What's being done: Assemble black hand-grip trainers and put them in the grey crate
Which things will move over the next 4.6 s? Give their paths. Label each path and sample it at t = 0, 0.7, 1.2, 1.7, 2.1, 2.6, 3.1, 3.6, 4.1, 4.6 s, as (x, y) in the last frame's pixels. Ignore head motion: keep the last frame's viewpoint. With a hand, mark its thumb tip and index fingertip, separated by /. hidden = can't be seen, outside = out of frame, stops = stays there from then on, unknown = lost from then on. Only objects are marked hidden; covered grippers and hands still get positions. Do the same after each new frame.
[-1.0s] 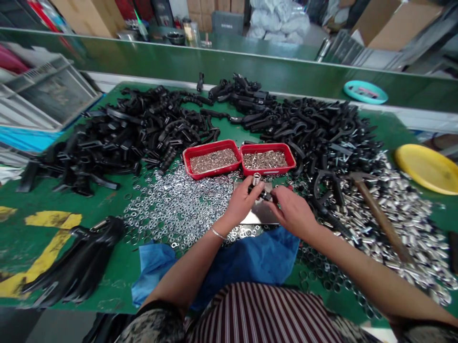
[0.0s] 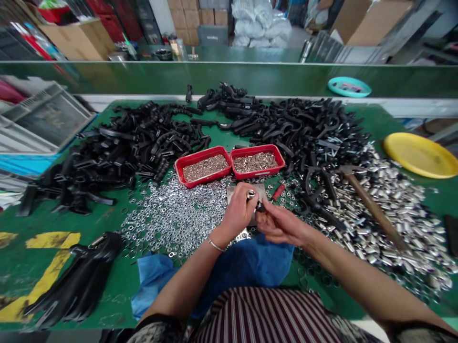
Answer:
wooden-handled claw hammer: (368, 203) (368, 203) (362, 200) (355, 196) (300, 204) (300, 209) (297, 212) (289, 212) (332, 200) (332, 200)
black T-shaped grip handle: (259, 207) (247, 207) (247, 207) (247, 207) (248, 208) (250, 210) (250, 211) (249, 210) (254, 207) (266, 205)
metal spring with adjuster: (251, 194) (261, 205) (261, 205) (261, 205) (261, 205) (261, 205) (261, 205) (261, 205) (266, 198) (283, 209)
left hand: (257, 194)/(256, 195) (257, 170)/(256, 170) (246, 163)/(245, 165) (241, 184)/(244, 184) (247, 196)/(249, 196) (253, 201)/(253, 203) (255, 202)/(252, 204) (258, 225)/(252, 193) (267, 219)/(249, 193) (215, 145)/(217, 143)
right hand: (261, 201)/(258, 221) (338, 197)/(328, 201) unknown

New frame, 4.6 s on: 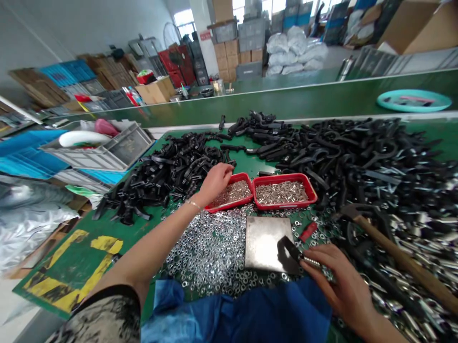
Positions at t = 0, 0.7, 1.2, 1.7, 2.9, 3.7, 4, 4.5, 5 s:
black T-shaped grip handle: (288, 254) (286, 250) (285, 259) (285, 269) (283, 298) (279, 340) (270, 269) stops
black hooked grip handle: hidden hidden hidden (235, 157) (265, 251) (266, 294) (256, 256) (258, 253) (258, 253)
metal spring with adjuster: (311, 262) (317, 250) (302, 244) (288, 238) (288, 250) (280, 244) (277, 242) stops
left hand: (237, 175)/(240, 173) (249, 173)/(256, 170) (235, 150)/(239, 142) (244, 159)/(243, 155) (275, 255)/(272, 250) (293, 321)/(282, 283) (270, 237)/(259, 239) (270, 193)/(268, 195) (267, 213)/(270, 213)
right hand: (306, 266)/(303, 255) (309, 248)/(309, 240) unknown

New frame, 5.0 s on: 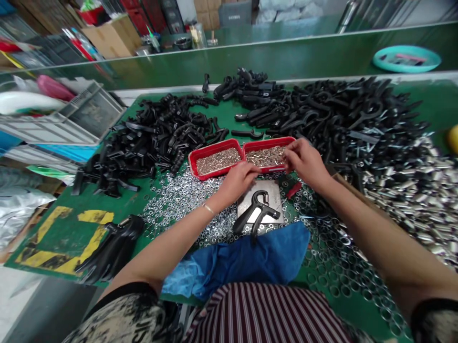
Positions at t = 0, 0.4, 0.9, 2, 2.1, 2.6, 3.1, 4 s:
wooden-handled claw hammer: (361, 199) (361, 199) (361, 199) (365, 202) (367, 198) (314, 205) (293, 219) (374, 203)
black T-shaped grip handle: (259, 218) (258, 221) (268, 212) (264, 212) (266, 212) (267, 215) (260, 214) (249, 212)
black hooked grip handle: (248, 211) (253, 206) (255, 202) (257, 199) (261, 198) (261, 199) (258, 203) (263, 212)
metal spring with adjuster: (266, 198) hidden hidden hidden hidden hidden hidden (259, 191)
left hand: (257, 173)/(260, 173) (262, 201)/(259, 203) (271, 225)/(264, 210) (265, 208)/(261, 193) (268, 202)/(261, 192) (269, 201)/(265, 193) (262, 218)/(255, 197) (251, 207)/(248, 193)
right hand: (283, 152)/(281, 152) (275, 194)/(276, 196) (270, 190)/(271, 193) (323, 182)/(333, 178) (339, 189)/(353, 188) (297, 204)/(300, 209) (282, 217)/(289, 221) (281, 182)/(297, 185)

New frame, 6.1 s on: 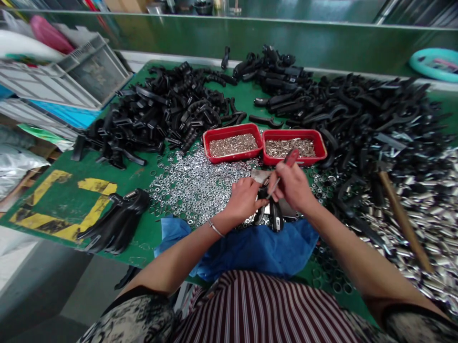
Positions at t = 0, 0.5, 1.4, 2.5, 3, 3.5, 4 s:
red-handled screwdriver: (284, 169) (312, 179) hidden (317, 184) stops
left hand: (268, 199)/(261, 186) (235, 147)/(234, 149) (226, 145)/(229, 146) (269, 188)/(264, 188) (268, 188)/(265, 189) (266, 186)/(262, 185) (265, 188)/(261, 188)
right hand: (274, 166)/(271, 170) (313, 159)/(315, 158) (240, 142)/(240, 142) (271, 190)/(269, 191) (268, 192)/(270, 192) (269, 192)/(270, 191) (272, 193)/(271, 192)

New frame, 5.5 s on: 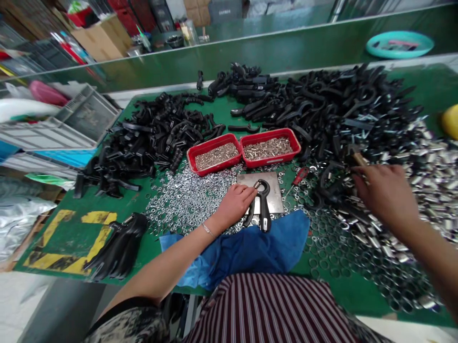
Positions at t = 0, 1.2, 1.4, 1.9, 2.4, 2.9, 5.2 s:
wooden-handled claw hammer: (379, 188) (295, 200) (286, 200) (310, 202) (312, 200) (309, 202) hidden
left hand: (252, 201)/(258, 193) (208, 158)/(208, 159) (205, 154)/(205, 155) (259, 176)/(259, 178) (261, 177)/(261, 179) (263, 178)/(261, 181) (141, 212)/(150, 205)
right hand: (349, 180)/(349, 174) (296, 205)/(297, 207) (287, 201)/(288, 207) (306, 196)/(304, 206) (305, 200)/(298, 204) (303, 201)/(297, 206) unknown

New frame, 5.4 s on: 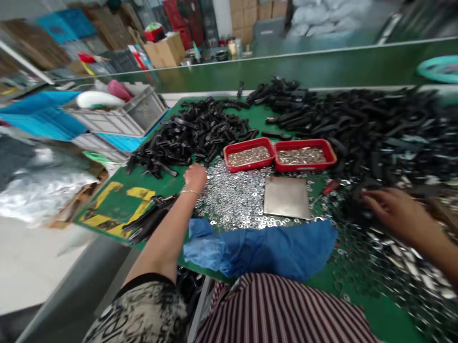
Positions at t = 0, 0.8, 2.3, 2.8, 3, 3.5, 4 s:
small silver bolt: hidden hidden (317, 184) (314, 186) (308, 186) (300, 197) (301, 196)
left hand: (201, 173)/(200, 171) (215, 179)/(213, 180) (301, 186)/(298, 186) (295, 187)/(293, 185) (299, 190)/(296, 188) (300, 198)/(298, 197) (212, 151)/(211, 155)
right hand: (352, 196)/(349, 194) (382, 178)/(375, 172) (323, 182)/(321, 184) (312, 178)/(317, 185) (311, 183)/(311, 186) (302, 192)/(301, 193) (302, 199)/(299, 194)

